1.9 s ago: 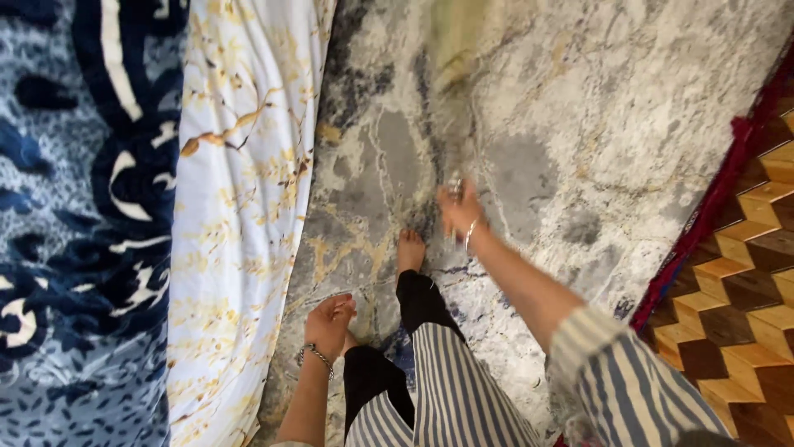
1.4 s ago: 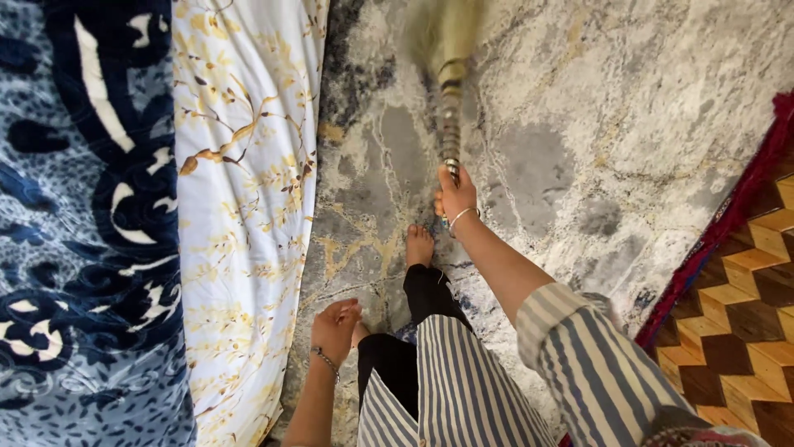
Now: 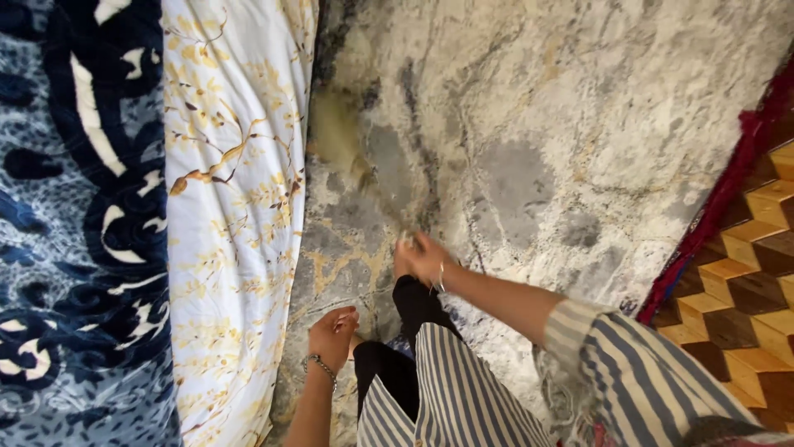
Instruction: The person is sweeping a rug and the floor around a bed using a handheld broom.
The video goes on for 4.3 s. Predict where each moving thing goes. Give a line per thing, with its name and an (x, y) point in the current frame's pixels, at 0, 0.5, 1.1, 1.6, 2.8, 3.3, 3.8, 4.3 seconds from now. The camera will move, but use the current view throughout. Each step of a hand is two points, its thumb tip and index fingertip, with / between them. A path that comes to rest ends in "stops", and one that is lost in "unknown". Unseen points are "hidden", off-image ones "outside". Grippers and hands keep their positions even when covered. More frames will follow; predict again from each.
straw hand broom: (357, 168) (419, 59) (433, 151) (400, 259) (599, 102) (471, 236) (552, 116) (546, 2)
left hand: (355, 315)/(354, 310) (348, 313)/(347, 306) (352, 299)/(351, 291) (353, 299)/(350, 291) (381, 226)/(379, 222) (362, 90)/(366, 86) (366, 87)/(364, 84) (404, 82)/(398, 87)
right hand: (403, 246)/(415, 231) (407, 94)/(414, 95) (474, 205)/(481, 212) (464, 282)/(476, 281) (497, 202)/(501, 216) (442, 195)/(424, 205) (470, 169)/(458, 180) (495, 104)/(500, 118)

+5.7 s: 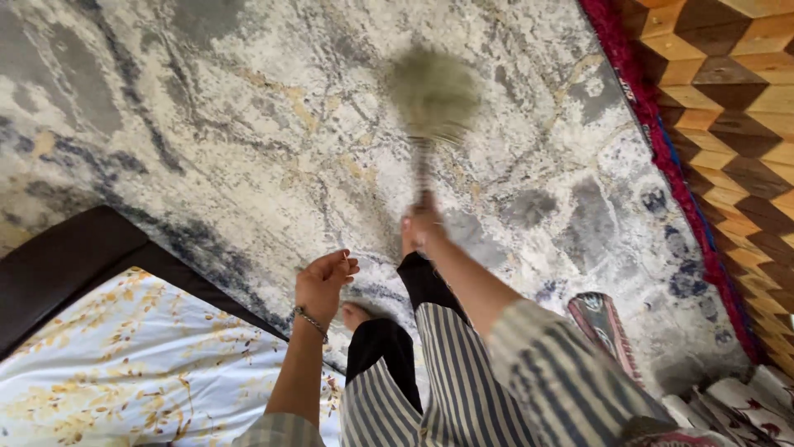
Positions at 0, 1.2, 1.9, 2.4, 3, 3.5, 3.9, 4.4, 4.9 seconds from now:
straw hand broom: (428, 122) outside outside outside outside outside outside outside outside
left hand: (343, 264)/(345, 253) (226, 180)/(237, 179) (209, 92)/(219, 93) outside outside outside outside outside outside
right hand: (418, 207)/(423, 194) (318, 97)/(333, 67) (244, 12)/outside (322, 6)/outside outside outside outside outside outside

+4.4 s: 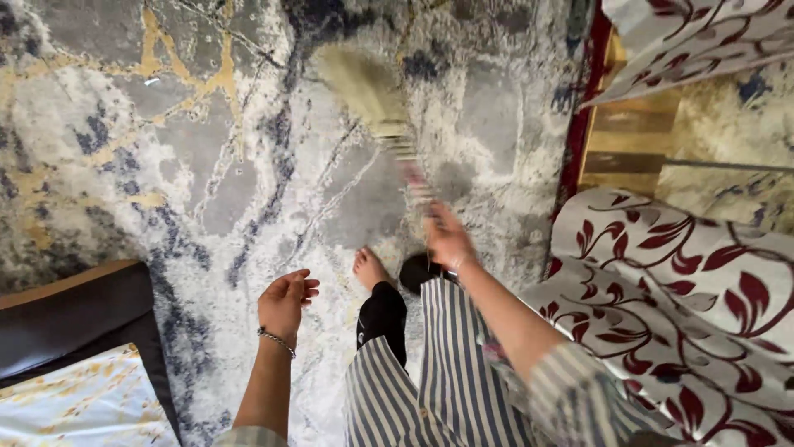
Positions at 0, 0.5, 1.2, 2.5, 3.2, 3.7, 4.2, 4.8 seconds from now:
straw hand broom: (390, 127) (348, 89) (450, 17) (484, 18) (362, 106) (63, 68) outside outside
left hand: (300, 278)/(309, 275) (348, 228)/(352, 222) (409, 156)/(412, 157) (316, 161)/(322, 156) (258, 243)/(265, 234) (247, 250)/(252, 239) (219, 217)/(222, 206) (151, 109)/(152, 100)
right hand: (428, 223)/(437, 207) (431, 142)/(430, 133) (489, 84)/(486, 88) (436, 57)/(439, 44) (383, 152)/(392, 174) (178, 99)/(202, 110) (246, 52)/(254, 57) outside

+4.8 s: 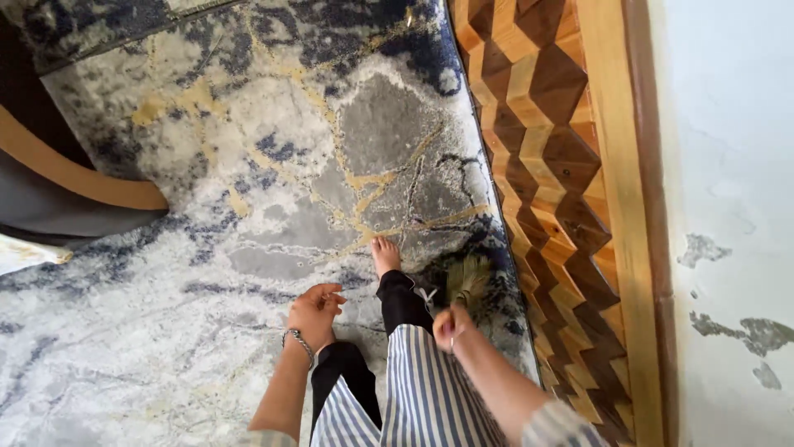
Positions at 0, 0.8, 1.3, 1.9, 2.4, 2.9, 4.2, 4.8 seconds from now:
straw hand broom: (466, 286) (467, 262) (318, 142) (283, 270) (277, 342) (311, 93) (258, 388) (155, 373)
left hand: (331, 298)/(338, 287) (323, 305)/(328, 293) (331, 346)/(334, 338) (326, 413)/(328, 403) (333, 414)/(336, 403) (333, 399)/(335, 390) (232, 437)/(239, 427) outside/(201, 445)
right hand: (450, 288)/(449, 308) (452, 267)/(458, 280) (381, 242)/(393, 230) (343, 281)/(344, 271) (342, 348)/(334, 331) (316, 180)/(330, 158) (309, 391)/(314, 385) (229, 411)/(237, 387)

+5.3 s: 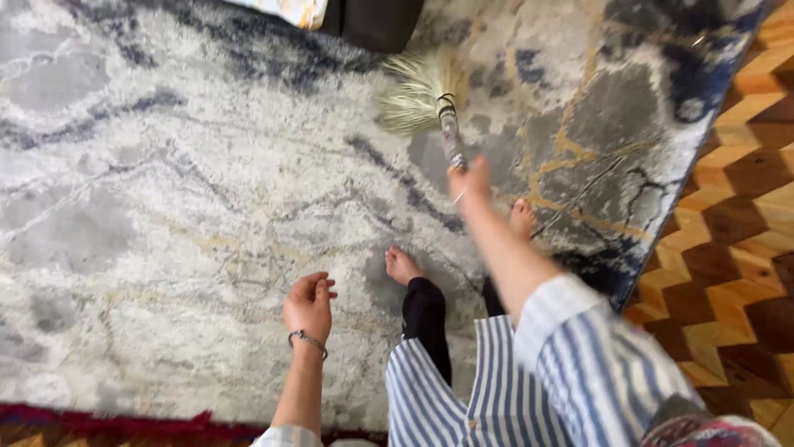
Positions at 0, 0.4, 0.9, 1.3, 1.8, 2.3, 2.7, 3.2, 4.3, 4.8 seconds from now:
straw hand broom: (440, 107) (269, 280) (372, 191) (358, 210) (378, 181) (394, 138) (302, 145) (422, 132) (616, 13) (549, 130)
left hand: (323, 280)/(326, 275) (315, 275)/(319, 269) (318, 278)/(322, 273) (308, 284)/(313, 278) (308, 292)/(312, 285) (305, 292)/(310, 286) (310, 297)/(315, 291) (340, 291)/(345, 285) (464, 220)/(466, 214) (495, 215)/(496, 211)
right hand: (439, 176)/(451, 168) (335, 330)/(346, 319) (364, 301)/(377, 307) (352, 309)/(365, 317) (357, 278)/(366, 288) (369, 222)/(372, 237) (341, 207)/(350, 214) (421, 229)/(431, 225) (582, 125)/(597, 105) (599, 174)/(591, 160)

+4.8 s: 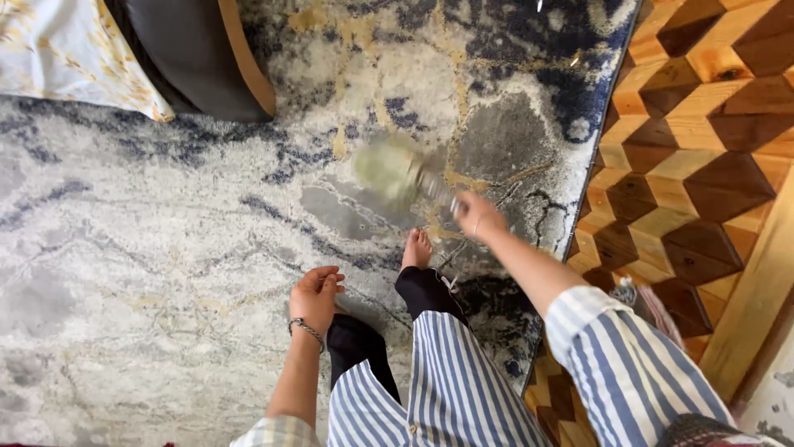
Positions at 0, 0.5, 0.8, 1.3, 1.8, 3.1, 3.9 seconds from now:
straw hand broom: (407, 176) (390, 250) (438, 96) (414, 212) (385, 207) (436, 32) (331, 126)
left hand: (332, 276)/(337, 270) (344, 273)/(349, 266) (338, 276)/(344, 269) (352, 272)/(357, 265) (357, 271)/(362, 266) (231, 166)/(245, 158) outside
right hand: (458, 215)/(454, 200) (451, 276)/(442, 256) (460, 170)/(466, 154) (467, 238)/(462, 222) (455, 259)/(450, 236) (410, 136)/(426, 129) (333, 207)/(348, 200)

